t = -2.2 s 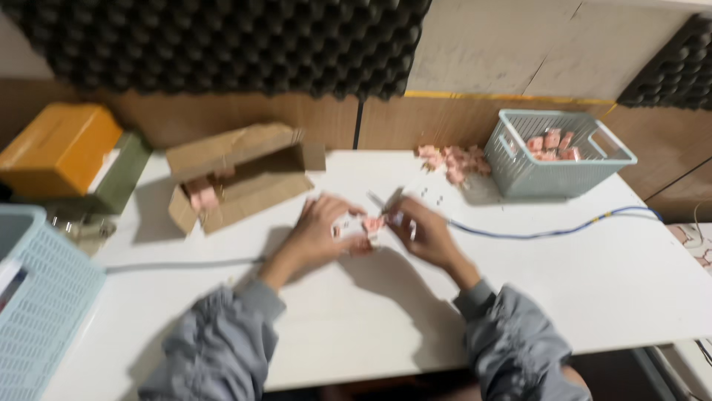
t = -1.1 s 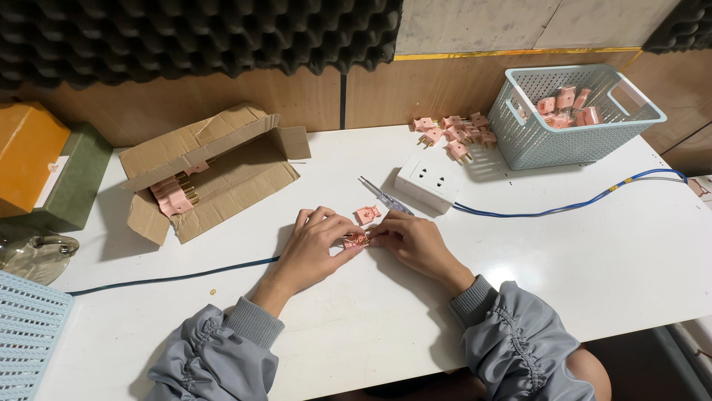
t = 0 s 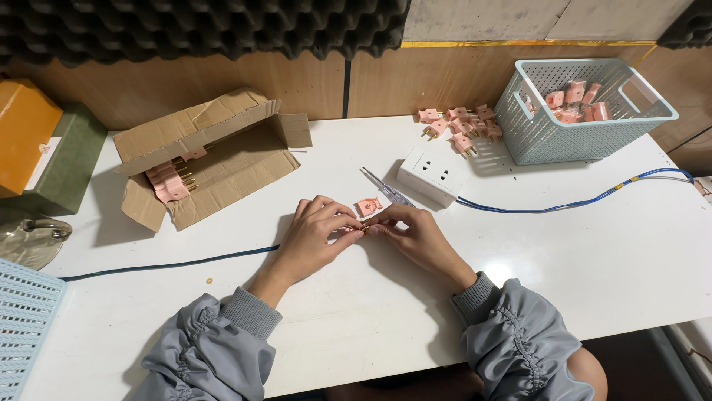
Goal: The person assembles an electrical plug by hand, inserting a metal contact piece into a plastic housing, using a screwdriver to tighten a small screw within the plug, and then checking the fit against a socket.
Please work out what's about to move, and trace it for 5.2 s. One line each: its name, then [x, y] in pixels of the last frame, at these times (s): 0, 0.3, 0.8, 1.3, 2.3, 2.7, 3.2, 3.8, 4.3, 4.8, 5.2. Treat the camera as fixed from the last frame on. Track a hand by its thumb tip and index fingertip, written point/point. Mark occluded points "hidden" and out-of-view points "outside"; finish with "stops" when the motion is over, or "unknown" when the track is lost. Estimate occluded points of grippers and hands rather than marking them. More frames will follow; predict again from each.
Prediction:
left hand: [360, 233]/[359, 231] [362, 234]/[358, 231] [361, 230]/[358, 227] [359, 230]/[355, 228] [361, 230]/[358, 217] [359, 227]/[357, 223] stops
right hand: [370, 229]/[368, 226] [373, 227]/[365, 220] [383, 225]/[381, 221] [366, 229]/[365, 223] [363, 229]/[366, 225] [368, 224]/[368, 222] [371, 227]/[370, 223] [385, 227]/[385, 221] [381, 223]/[377, 221] [378, 225]/[374, 222] [375, 226]/[371, 222]

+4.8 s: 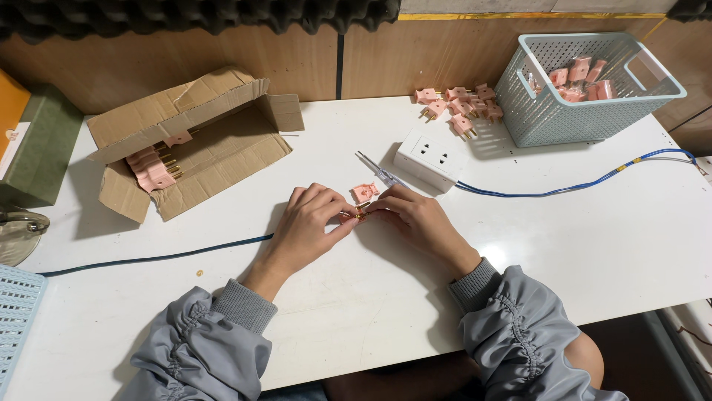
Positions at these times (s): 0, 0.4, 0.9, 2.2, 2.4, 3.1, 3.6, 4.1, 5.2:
open pink plug body with brass pins: [355, 215] [356, 216] [351, 218] [354, 216] [353, 216] [352, 216] [355, 228] [349, 231] [345, 232]
left hand: [356, 219]/[353, 217] [358, 220]/[354, 217] [362, 224]/[357, 216] [354, 226]/[349, 230] [354, 222]/[353, 225] [359, 219]/[355, 213] [351, 236]/[346, 238] [348, 239]/[333, 244] [353, 203]/[349, 208]
right hand: [375, 213]/[371, 210] [372, 214]/[368, 210] [370, 214]/[368, 211] [371, 221]/[369, 213] [368, 227]/[368, 216] [369, 210]/[367, 213] [367, 215]/[365, 213] [364, 215]/[365, 211] [361, 204]/[358, 201]

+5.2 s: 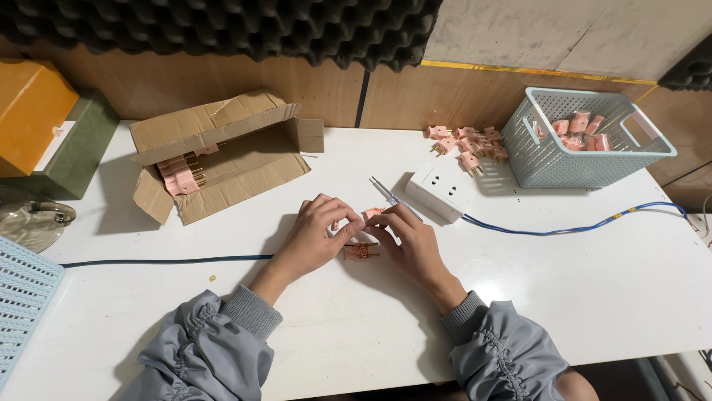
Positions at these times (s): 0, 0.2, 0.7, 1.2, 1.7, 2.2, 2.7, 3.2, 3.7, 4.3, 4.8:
left hand: [366, 224]/[361, 228] [365, 221]/[364, 229] [358, 266]/[360, 237] [352, 260]/[358, 243] [354, 262]/[358, 239] [326, 237]/[339, 211] [344, 264]/[351, 222] [348, 264]/[355, 231] stops
right hand: [372, 226]/[370, 223] [373, 223]/[370, 219] [368, 245]/[368, 241] [367, 254]/[371, 251] [364, 256]/[366, 246] [362, 254]/[366, 247] [363, 255]/[362, 250] [365, 255]/[367, 247] [364, 254]/[367, 247] [360, 259]/[365, 247] [366, 253]/[366, 247]

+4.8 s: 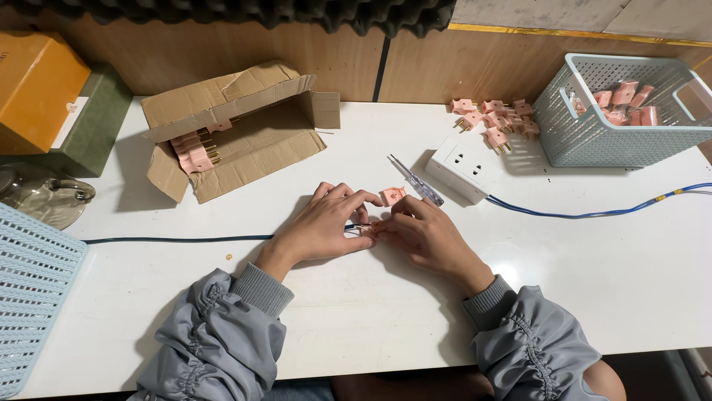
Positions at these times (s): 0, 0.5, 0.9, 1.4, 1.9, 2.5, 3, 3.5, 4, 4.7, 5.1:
left hand: [366, 246]/[373, 209] [370, 248]/[373, 211] [368, 247]/[374, 209] [368, 246]/[373, 209] [369, 248]/[374, 209] [371, 248]/[374, 208] [374, 248]/[375, 207] [375, 249]/[377, 199] [359, 209]/[358, 179] [384, 239]/[388, 208] [383, 238]/[380, 221]
right hand: [383, 236]/[384, 229] [378, 240]/[381, 228] [379, 240]/[382, 229] [380, 241]/[384, 227] [381, 236]/[383, 226] [382, 237]/[382, 228] [381, 238]/[383, 223] [381, 235]/[386, 225] [398, 208]/[401, 201] [424, 194]/[429, 179] [425, 199]/[430, 187]

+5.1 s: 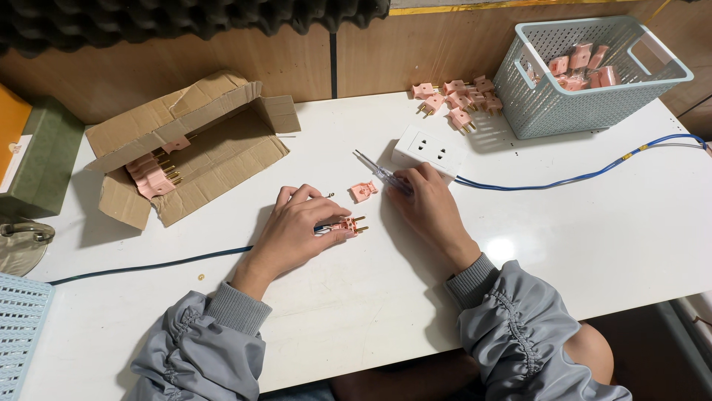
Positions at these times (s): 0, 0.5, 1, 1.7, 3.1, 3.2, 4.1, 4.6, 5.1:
clear-handled screwdriver: [384, 174] [399, 171] [380, 200] [366, 206] [369, 222] stops
right hand: [393, 190]/[398, 176] [402, 170]/[401, 160] [379, 200]/[372, 192] [361, 210]/[357, 200] [367, 230]/[370, 221] [367, 232]/[370, 221] [364, 231]/[366, 219] [371, 221]/[371, 213] [357, 227]/[358, 210]

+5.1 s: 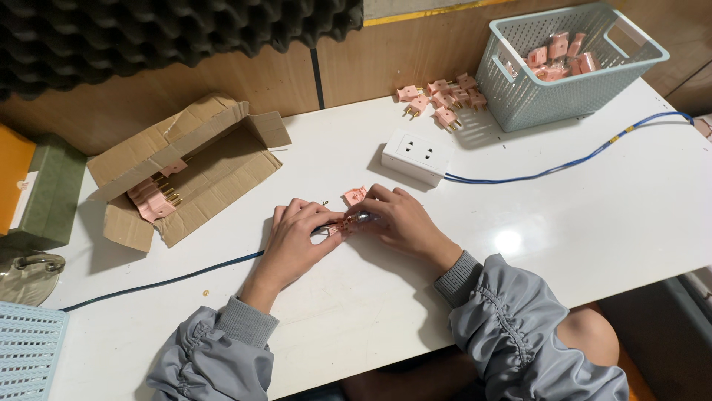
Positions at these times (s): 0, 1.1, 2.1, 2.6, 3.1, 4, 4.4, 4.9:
clear-handled screwdriver: [360, 219] [357, 220] [361, 212] [365, 199] [382, 188] [362, 206] [363, 206] [370, 206]
dark blue cable: [167, 281] [166, 282] [166, 283] [163, 283] [163, 282] [165, 283] [165, 282] [187, 280]
right hand: [352, 230]/[352, 213] [351, 232]/[347, 214] [364, 221]/[367, 214] [358, 208]/[358, 202] [378, 190]/[368, 194] [364, 207]/[354, 176] [365, 208]/[355, 180] [370, 206]/[360, 183]

